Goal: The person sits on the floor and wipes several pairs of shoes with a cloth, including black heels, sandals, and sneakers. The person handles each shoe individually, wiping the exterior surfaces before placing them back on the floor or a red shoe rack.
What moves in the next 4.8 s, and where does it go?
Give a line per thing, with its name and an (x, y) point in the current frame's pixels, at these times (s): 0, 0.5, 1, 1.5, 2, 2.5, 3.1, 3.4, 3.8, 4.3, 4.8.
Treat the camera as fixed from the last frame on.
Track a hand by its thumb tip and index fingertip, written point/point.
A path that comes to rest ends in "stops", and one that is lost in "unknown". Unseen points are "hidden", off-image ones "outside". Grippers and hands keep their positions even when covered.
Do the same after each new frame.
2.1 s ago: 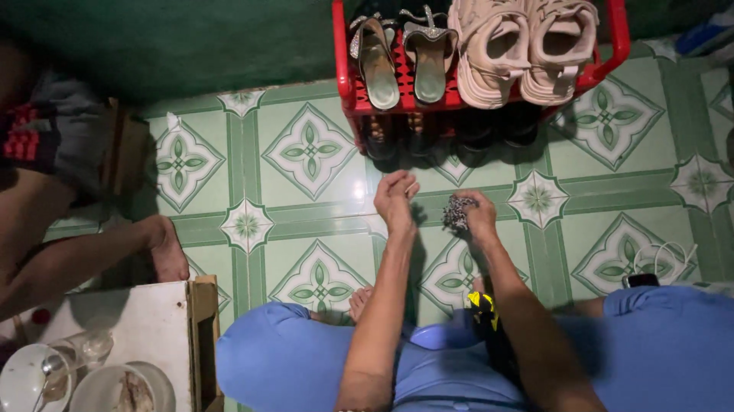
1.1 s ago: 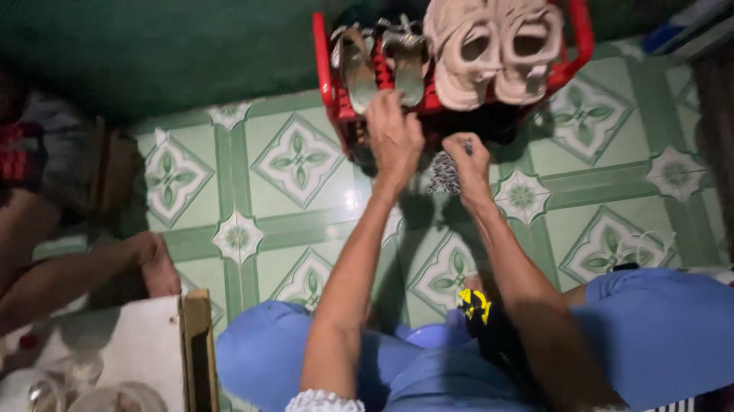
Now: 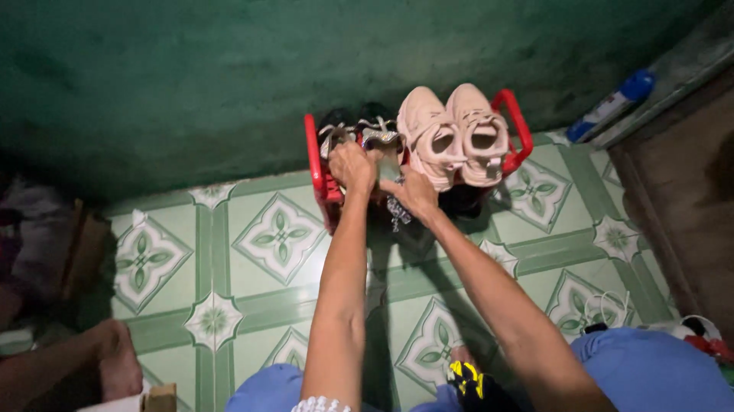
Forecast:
black-and-white patterned cloth: (398, 212) (397, 219) (456, 197) (481, 175) (468, 184) (466, 184) (476, 189) (507, 198) (548, 293) (454, 314) (438, 317)
black heel with glittery strap: (337, 140) (335, 141) (338, 145) (305, 279) (316, 307) (303, 318) (302, 319) (297, 320) (294, 321) (296, 315) (301, 312)
black heel with glittery strap: (381, 142) (373, 143) (379, 142) (352, 274) (348, 297) (329, 308) (332, 308) (328, 309) (326, 311) (329, 306) (334, 302)
pair of pink sneakers: (453, 137) (453, 137) (453, 137) (453, 137) (445, 136) (446, 142) (446, 144) (450, 160) (450, 267) (410, 293) (398, 296)
left hand: (377, 153)/(356, 152) (352, 147)/(348, 151) (348, 154)/(341, 159) (320, 287)/(317, 298) (329, 305)/(325, 309) (319, 319)/(310, 319) (326, 320)/(321, 327) (322, 322)/(314, 319) (321, 317)/(310, 313) (329, 315)/(315, 313) (325, 316)/(321, 314)
right hand: (379, 183)/(397, 174) (384, 181)/(395, 174) (454, 161)/(459, 159) (468, 136)/(491, 137) (440, 144)/(480, 144) (434, 160)/(474, 135) (446, 159)/(485, 146) (470, 179)/(498, 162) (485, 277)/(490, 258) (423, 299)/(434, 289) (409, 317)/(419, 316)

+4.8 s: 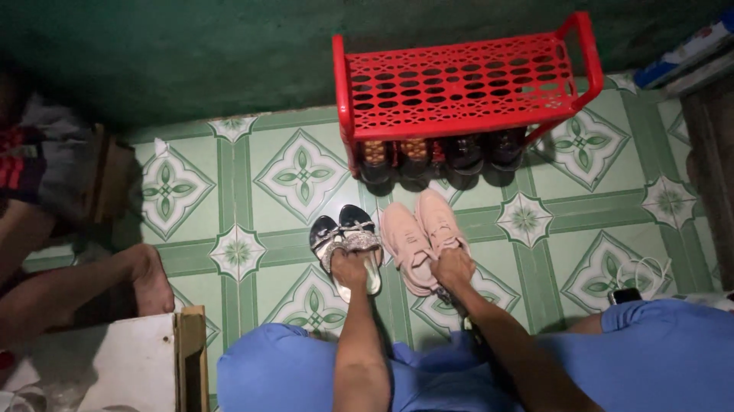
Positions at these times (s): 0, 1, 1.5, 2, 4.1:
black-and-white patterned cloth: (463, 263) (431, 265) (406, 216) (364, 195) (360, 132)
black heel with glittery strap: (327, 246) (350, 273) stops
black heel with glittery strap: (360, 239) (385, 250) stops
pair of pink sneakers: (423, 240) (440, 254) stops
left hand: (349, 254)/(345, 252) (391, 236)/(374, 229) (397, 204)/(386, 197) (358, 184)/(350, 173) (353, 132)/(336, 122)
right hand: (433, 261)/(442, 262) (423, 230)/(433, 234) (423, 216)/(423, 210) (415, 270)/(413, 235) (386, 193)/(393, 178)

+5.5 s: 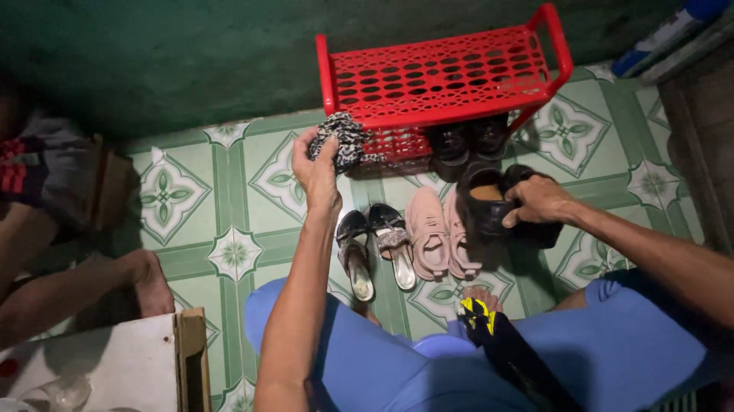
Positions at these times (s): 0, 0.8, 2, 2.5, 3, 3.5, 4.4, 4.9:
black-and-white patterned cloth: (342, 140) (318, 149) (330, 153) (336, 158) (343, 149) (347, 147) (346, 158) (377, 159)
pair of black shoes with tan insoles: (507, 204) (366, 212) (413, 190) (419, 190) stops
pair of black strap sandals: (469, 140) (469, 140) (469, 140) (469, 140) (456, 146) (459, 153) (536, 191) (519, 223)
left hand: (333, 136)/(316, 127) (304, 146)/(286, 140) (317, 149)/(302, 142) (323, 152)/(310, 145) (334, 143)/(320, 134) (338, 142)/(326, 134) (336, 155)/(325, 146) (369, 152)/(356, 141)
right hand: (501, 226)/(505, 207) (395, 250)/(390, 235) (431, 225)/(426, 216) (426, 183)/(429, 170) (452, 160)/(459, 156) (471, 159)/(473, 148) (550, 207)/(556, 195) (540, 232)/(546, 232)

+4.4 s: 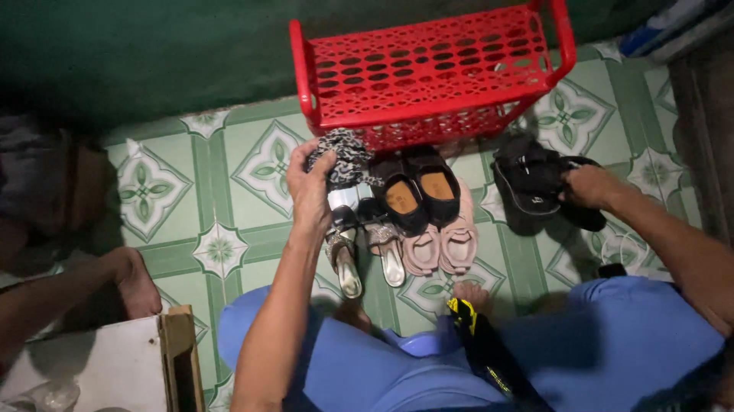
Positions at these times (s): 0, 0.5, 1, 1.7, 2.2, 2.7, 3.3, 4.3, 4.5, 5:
black-and-white patterned cloth: (343, 157) (377, 157) (392, 162) (416, 161) (441, 202) (394, 236) (396, 255) (376, 218) (400, 196) (373, 207)
black heel with glittery strap: (343, 252) (343, 252) (343, 252) (343, 252) (343, 252) (342, 236) (344, 243) (356, 209) (368, 226) (367, 244)
pair of black strap sandals: (546, 183) (525, 215) (535, 216) stops
left hand: (331, 154)/(319, 143) (367, 151)/(353, 137) (401, 149)/(391, 136) (410, 164)/(400, 150) (367, 193)/(359, 185) (358, 248)/(349, 245) (349, 244)/(348, 248) (309, 224)/(342, 215) (316, 229)/(358, 213) (419, 245)/(415, 238)
right hand: (559, 200)/(566, 187) (547, 225)/(553, 225) (395, 197)/(385, 133) (406, 158)/(402, 140) (444, 180)/(446, 181) (381, 245)/(387, 232) (386, 263)/(388, 253) (369, 221)/(370, 201) (392, 200)/(399, 180) (371, 217)/(359, 196)

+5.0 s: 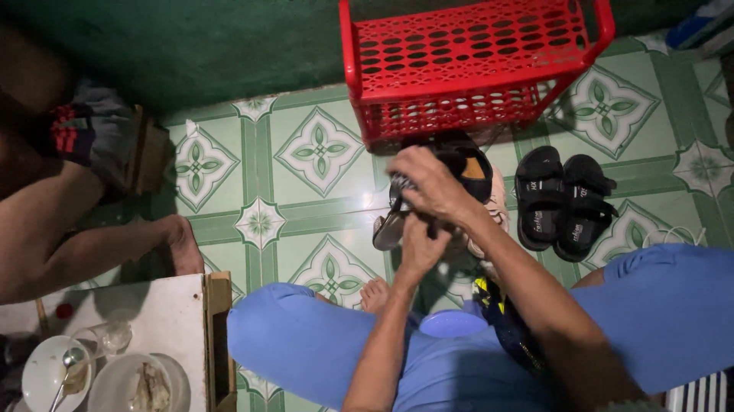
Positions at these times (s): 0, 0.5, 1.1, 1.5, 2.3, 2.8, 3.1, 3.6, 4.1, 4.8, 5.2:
black-and-white patterned cloth: (400, 183) (404, 196) (422, 249) (427, 225) (434, 236) (429, 199) (409, 214) (437, 208) (423, 206) (423, 201) (432, 203)
black heel with glittery strap: (393, 217) (400, 215) (369, 183) (384, 181) (389, 193) (394, 200) (381, 202) (388, 202) stops
left hand: (444, 228)/(441, 222) (423, 228)/(421, 214) (361, 206)/(362, 210) (370, 204)/(376, 211) (405, 212)/(398, 211) (408, 216)/(417, 212) (406, 212)/(409, 211) (411, 207)/(405, 208) (415, 211)/(407, 202) (417, 213)/(409, 199) (413, 213)/(414, 204)
right hand: (398, 193)/(388, 172) (416, 203)/(405, 186) (414, 256)/(417, 238) (413, 235)/(422, 206) (417, 244)/(429, 231) (430, 212)/(435, 177) (420, 239)/(410, 201) (431, 219)/(430, 201) (433, 218)/(431, 198) (423, 224)/(423, 198) (435, 209)/(431, 201)

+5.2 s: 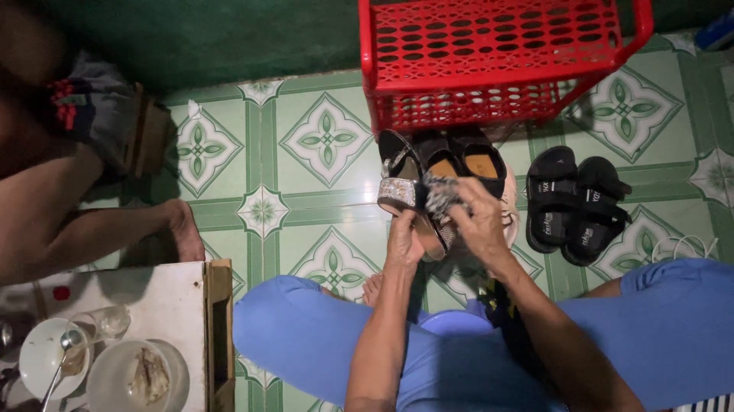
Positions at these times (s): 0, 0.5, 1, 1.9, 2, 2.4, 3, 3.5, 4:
black-and-white patterned cloth: (444, 197) (438, 244) (423, 187) (414, 177) (420, 174) (443, 155) (448, 156) (458, 150) (474, 148)
black heel with glittery strap: (401, 191) (389, 193) (405, 199) (414, 199) (416, 201) (427, 199) (447, 198) (443, 199) (453, 209)
left hand: (420, 206)/(422, 197) (406, 201)/(418, 200) (422, 208)/(426, 202) (424, 218)/(413, 192) (423, 216)/(411, 192) (428, 215)/(418, 192) (448, 219)/(430, 188) (447, 212)/(427, 187) (439, 228)/(428, 188)
right hand: (446, 204)/(443, 195) (450, 253)/(436, 242) (431, 195)/(424, 183) (430, 193)/(421, 184) (437, 191)/(430, 182) (460, 162)/(454, 151) (467, 169)/(456, 160) (476, 165)/(469, 154) (479, 159)/(478, 146)

